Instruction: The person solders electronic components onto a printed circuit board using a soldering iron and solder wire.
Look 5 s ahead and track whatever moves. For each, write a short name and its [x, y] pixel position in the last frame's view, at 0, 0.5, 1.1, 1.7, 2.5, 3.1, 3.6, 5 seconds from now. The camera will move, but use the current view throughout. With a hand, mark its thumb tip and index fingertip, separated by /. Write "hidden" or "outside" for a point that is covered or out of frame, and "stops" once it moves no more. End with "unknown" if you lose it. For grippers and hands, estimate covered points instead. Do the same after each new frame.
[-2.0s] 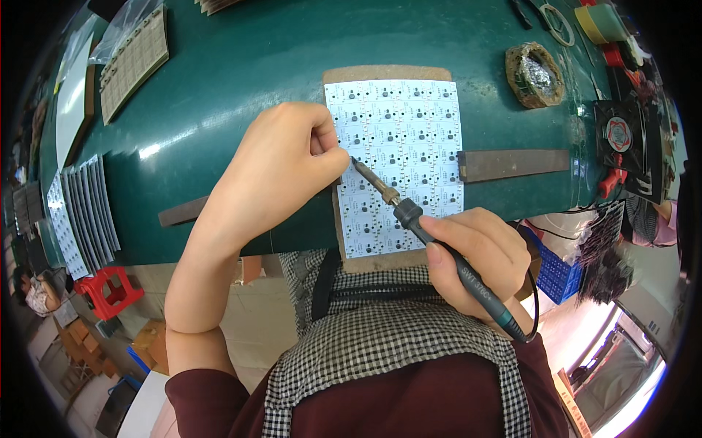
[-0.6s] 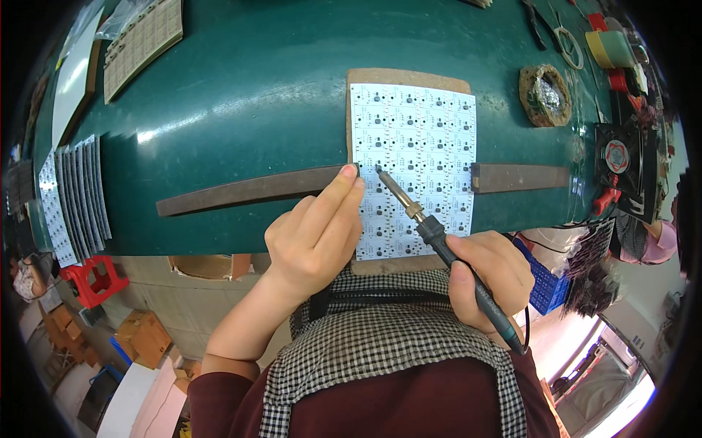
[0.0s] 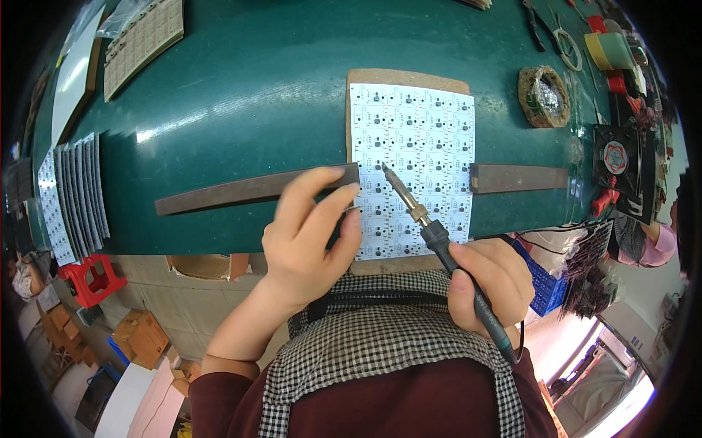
soldering iron with dark handle: [449, 255] [454, 252] [443, 247] [450, 260] [443, 267] [446, 278] [447, 281] [546, 195]
short piece of solder wire: [352, 209] hidden hidden hidden [366, 192] [367, 196] [367, 198] hidden
left hand: [346, 209]/[349, 189] [346, 186]/[353, 175] [352, 180]/[357, 170] [353, 211]/[354, 209] [352, 203]/[354, 195] [353, 210]/[354, 201] [351, 210]/[353, 202] [345, 237]/[345, 234]
right hand: [451, 268]/[453, 242] [454, 263]/[457, 238] [440, 259]/[443, 234] [451, 269]/[455, 245] [441, 274]/[444, 253] [448, 282]/[449, 262] [448, 286]/[448, 269] [533, 197]/[552, 180]

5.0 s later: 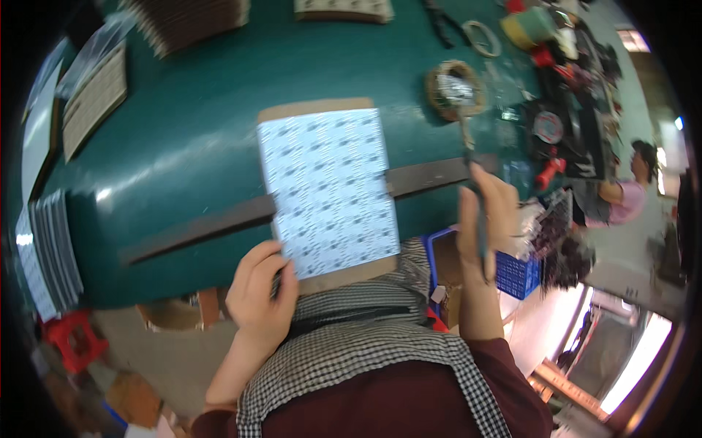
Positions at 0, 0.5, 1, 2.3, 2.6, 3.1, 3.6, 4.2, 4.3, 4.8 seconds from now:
soldering iron with dark handle: [474, 182] [379, 295] [372, 293] [369, 297] [374, 296] [380, 312] [374, 309] [375, 312] [374, 311] [385, 319]
short piece of solder wire: hidden hidden [297, 232] [298, 240] [297, 242] [300, 250] [300, 246] [301, 250] [300, 249] [304, 254]
left hand: [284, 262]/[281, 259] [284, 246]/[283, 242] [284, 245]/[286, 238] [285, 251]/[285, 243] [283, 253]/[284, 246] [287, 261]/[287, 257] [291, 255]/[291, 249] [290, 260]/[289, 255] [295, 259]/[291, 252] [289, 264]/[290, 258]
right hand: [463, 188]/[476, 165] [383, 301]/[380, 281] [374, 297]/[369, 280] [371, 301]/[364, 285] [376, 303]/[369, 285] [383, 316]/[379, 300] [375, 313]/[371, 300] [379, 316]/[374, 302] [377, 314]/[371, 300] [388, 322]/[383, 307]

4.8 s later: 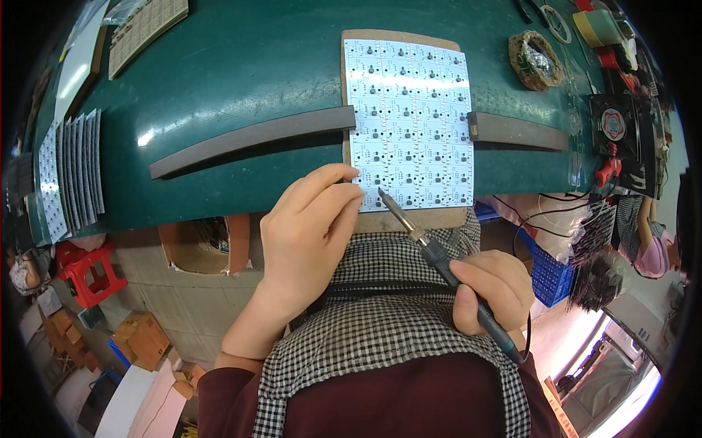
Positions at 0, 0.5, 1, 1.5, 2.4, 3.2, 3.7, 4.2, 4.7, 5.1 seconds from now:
soldering iron with dark handle: [451, 276] [444, 273] [444, 273] [450, 281] [459, 275] [508, 244] [442, 282] [437, 278] [443, 290] [440, 290]
short piece of solder wire: [367, 192] hidden hidden hidden hidden hidden hidden [368, 198] [370, 208] [369, 209]
left hand: [348, 201]/[351, 193] [346, 202]/[348, 198] [346, 204]/[347, 193] [345, 198]/[347, 193] [349, 212]/[353, 206] [354, 216]/[353, 209] [354, 211]/[354, 206] [355, 206]/[357, 200] [354, 212]/[356, 205] [355, 213]/[354, 207]
right hand: [453, 280]/[453, 260] [445, 277]/[446, 258] [445, 278]/[447, 258] [453, 285]/[453, 266] [461, 280]/[465, 263] [506, 265]/[520, 240] [445, 285]/[446, 268] [439, 282]/[438, 266] [444, 293]/[442, 276] [443, 293]/[440, 274]

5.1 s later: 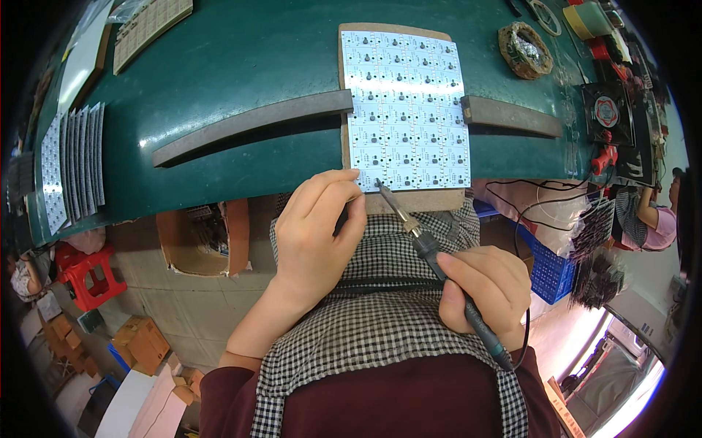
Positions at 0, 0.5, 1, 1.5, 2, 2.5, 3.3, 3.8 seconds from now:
soldering iron with dark handle: [442, 269] [513, 209] [524, 211] [486, 259] [479, 251] [497, 261] [497, 253] [500, 258]
short piece of solder wire: [369, 193] [372, 201] [376, 209] [388, 197] [390, 195] hidden hidden hidden
left hand: [354, 198]/[353, 191] [349, 200]/[350, 193] [363, 217]/[363, 207] [371, 206]/[374, 195] [373, 205]/[381, 193] [372, 207]/[379, 196] [378, 219]/[405, 189] [377, 218]/[406, 188]
right hand: [445, 274]/[442, 252] [477, 271]/[518, 210] [539, 301]/[541, 220] [490, 272]/[487, 250] [479, 257]/[478, 238] [503, 267]/[499, 253] [503, 258]/[498, 241] [503, 265]/[499, 248]

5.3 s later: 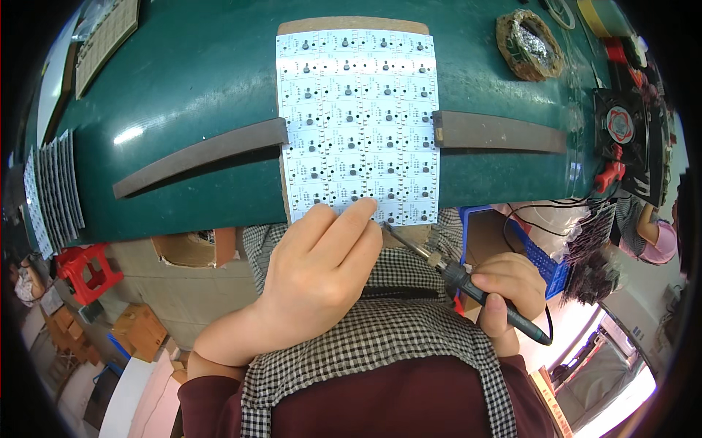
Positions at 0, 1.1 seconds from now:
soldering iron with dark handle: [469, 286] [573, 167]
short piece of solder wire: [380, 223] [91, 217]
left hand: [354, 249]/[365, 226] [90, 228]/[92, 217]
right hand: [480, 295]/[475, 279] [546, 176]/[576, 164]

